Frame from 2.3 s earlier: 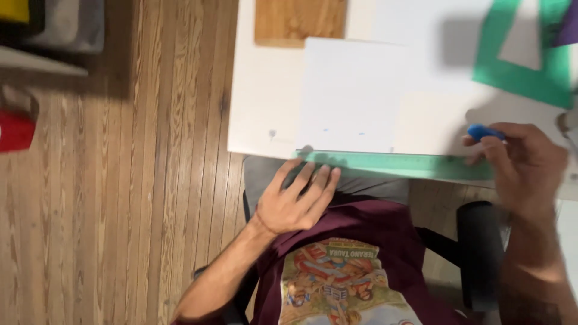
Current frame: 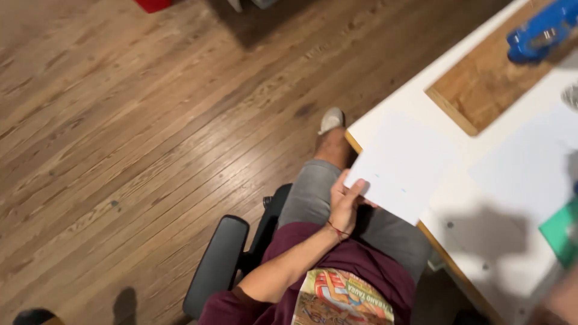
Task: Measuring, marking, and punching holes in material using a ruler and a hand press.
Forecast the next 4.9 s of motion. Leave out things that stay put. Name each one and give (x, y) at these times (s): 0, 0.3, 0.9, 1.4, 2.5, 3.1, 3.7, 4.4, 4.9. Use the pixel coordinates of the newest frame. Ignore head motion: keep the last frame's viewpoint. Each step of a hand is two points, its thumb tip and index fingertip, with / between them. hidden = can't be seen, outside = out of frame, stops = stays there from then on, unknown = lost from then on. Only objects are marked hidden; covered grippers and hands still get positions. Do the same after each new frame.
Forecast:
white sheet with blue marks: (403, 166) (400, 168) (406, 169) (404, 169) (405, 172) (404, 173) (404, 173) (408, 177) (415, 184)
yellow seam ripper: hidden (445, 192) (411, 191) (409, 191) (405, 189) (401, 190) (399, 191) (410, 198) (402, 207)
left hand: (368, 182)/(365, 177) (375, 193)/(366, 183) (390, 198)/(377, 190) (384, 197)/(374, 191) (385, 198)/(369, 185) (386, 200)/(370, 186) (386, 200)/(371, 188) (387, 204)/(372, 192) (384, 202)/(375, 200)
right hand: (536, 156)/(541, 145) (439, 191)/(444, 188) (403, 187)/(407, 184) (401, 188)/(405, 184) (401, 191)/(404, 184) (396, 191)/(399, 184) (394, 195)/(398, 183) (412, 201)/(409, 192) (402, 207)/(404, 198)

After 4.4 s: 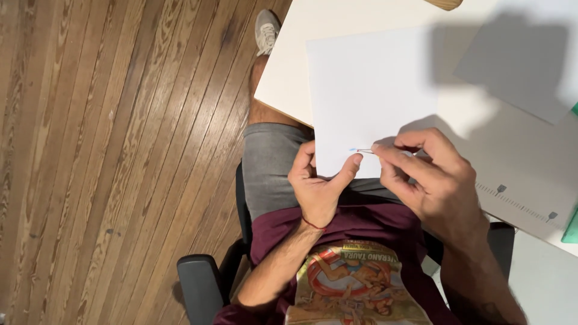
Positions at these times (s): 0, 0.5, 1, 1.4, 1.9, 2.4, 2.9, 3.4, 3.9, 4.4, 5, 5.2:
white sheet with blue marks: (373, 105) (385, 111) (387, 111) (388, 111) (389, 111) (389, 112) (377, 105) (373, 104) (371, 104) (368, 106) (362, 108) (348, 105)
yellow seam ripper: (381, 153) (375, 169) (382, 167) (378, 176) (375, 172) (376, 169) (388, 149) (377, 135) (374, 139) (371, 143) (407, 115) (396, 119)
left hand: (357, 160)/(333, 150) (352, 159)/(340, 159) (351, 155)/(349, 150) (355, 158)/(355, 161) (356, 158)/(359, 160) (357, 159)/(360, 155) (349, 160)/(351, 154) (347, 159)/(355, 153) (347, 158)/(355, 159) (346, 157)/(357, 156) (331, 179)/(327, 149) (372, 164)/(345, 136)
right hand: (386, 154)/(377, 147) (374, 167)/(374, 157) (380, 171)/(384, 167) (377, 172)/(379, 169) (374, 169)/(379, 164) (373, 168)/(378, 160) (386, 159)/(382, 147) (376, 131)/(368, 134) (369, 139)/(366, 141) (367, 143)/(365, 148) (418, 104)/(412, 113) (406, 117)/(400, 121)

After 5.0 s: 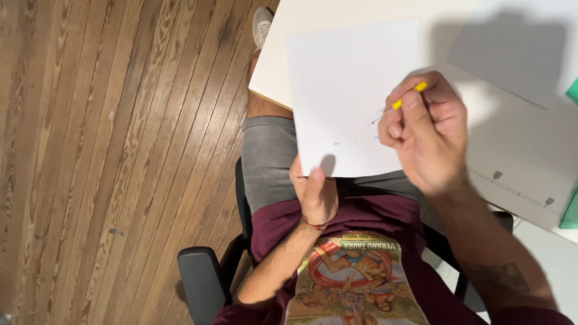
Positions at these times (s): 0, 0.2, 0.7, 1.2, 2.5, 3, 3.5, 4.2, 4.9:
white sheet with blue marks: (356, 99) (342, 97) (335, 99) (336, 99) (340, 109) (342, 99) (346, 103) stops
yellow seam ripper: (398, 103) (388, 107) (389, 153) (385, 155) (387, 155) (380, 146) (377, 149) (378, 149) (380, 161)
left hand: (327, 170)/(322, 141) (367, 155)/(340, 128) (362, 152)/(340, 130) (363, 153)/(341, 132) (368, 155)/(349, 133) (368, 153)/(351, 131) (371, 155)/(358, 136) (372, 157)/(361, 137) (362, 153)/(356, 145)
right hand: (409, 92)/(403, 100) (397, 105)/(392, 108) (386, 149)/(386, 147) (383, 149)/(383, 148) (382, 153)/(386, 147) (383, 151)/(384, 140) (380, 153)/(381, 140) (381, 152)/(380, 140) (377, 158)/(380, 160)

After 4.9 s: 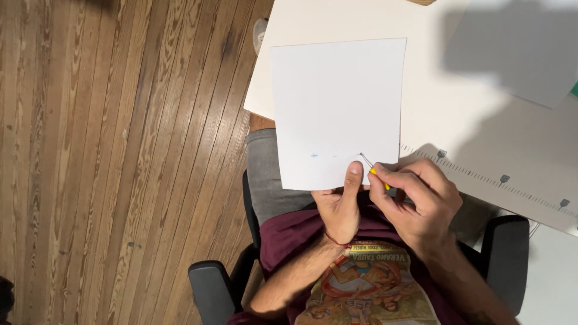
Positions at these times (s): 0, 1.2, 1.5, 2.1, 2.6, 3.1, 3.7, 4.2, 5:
yellow seam ripper: (375, 172) (371, 164) (373, 172) (372, 170) (372, 169) (387, 150) (370, 141) stops
left hand: (358, 163)/(352, 155) (359, 158)/(347, 144) (346, 151)/(331, 140) (358, 151)/(332, 133) (361, 154)/(335, 134) (355, 162)/(347, 143) (352, 157)/(350, 143) (351, 156)/(350, 146) (349, 155)/(337, 136)
right hand: (372, 169)/(375, 170) (373, 163)/(374, 163) (373, 168)/(376, 166) (375, 168)/(376, 170) (374, 167)/(379, 165) (394, 151)/(385, 139) (382, 143)/(368, 140) (379, 138)/(364, 141) (372, 141)/(364, 142)

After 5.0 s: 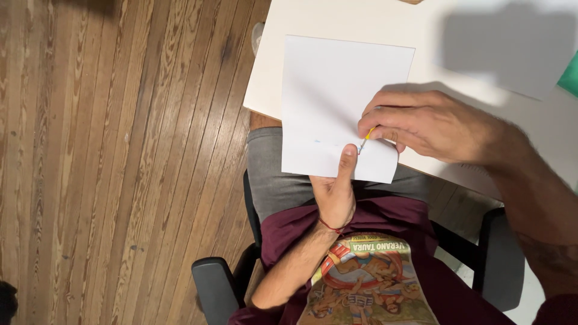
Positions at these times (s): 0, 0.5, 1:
yellow seam ripper: (368, 135) (380, 122) outside
left hand: (350, 149)/(339, 131) (350, 148)/(332, 125) (327, 162)/(309, 137)
right hand: (373, 134)/(365, 135) (392, 122)/(381, 122) outside

